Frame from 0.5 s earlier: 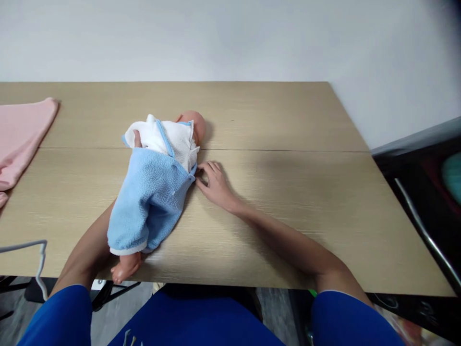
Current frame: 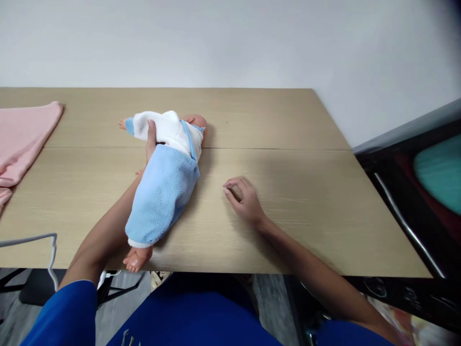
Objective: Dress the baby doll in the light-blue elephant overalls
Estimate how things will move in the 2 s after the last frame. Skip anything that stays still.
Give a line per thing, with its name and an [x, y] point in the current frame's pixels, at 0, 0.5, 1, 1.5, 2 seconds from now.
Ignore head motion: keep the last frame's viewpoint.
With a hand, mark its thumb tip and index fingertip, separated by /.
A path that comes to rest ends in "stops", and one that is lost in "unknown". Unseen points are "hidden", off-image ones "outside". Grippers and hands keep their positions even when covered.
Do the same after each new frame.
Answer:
baby doll in white top: hidden [192, 161] [208, 173] [209, 173] [211, 175]
light-blue elephant overalls: hidden [191, 195] [202, 205] [204, 199] [207, 200]
right hand: [227, 190]/[225, 189] [231, 188]/[231, 188] [267, 175]/[241, 169] [250, 175]/[244, 165] [233, 178]/[235, 161]

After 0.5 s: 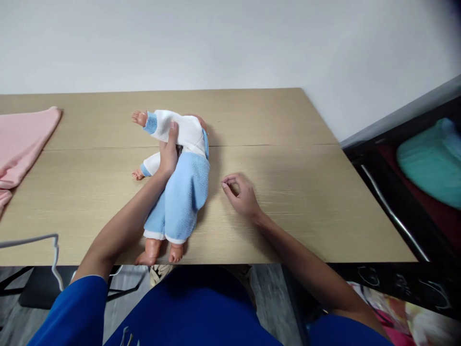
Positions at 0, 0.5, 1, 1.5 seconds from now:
baby doll in white top: [184, 159] [199, 169] [202, 170] [204, 171]
light-blue elephant overalls: [184, 190] [195, 199] [199, 195] [201, 195]
left hand: [174, 121]/[182, 120] [220, 159]/[214, 139] [183, 156]/[176, 155] [193, 157]/[188, 156]
right hand: [224, 183]/[223, 183] [255, 169]/[231, 165] [240, 170]/[236, 161] [224, 173]/[227, 158]

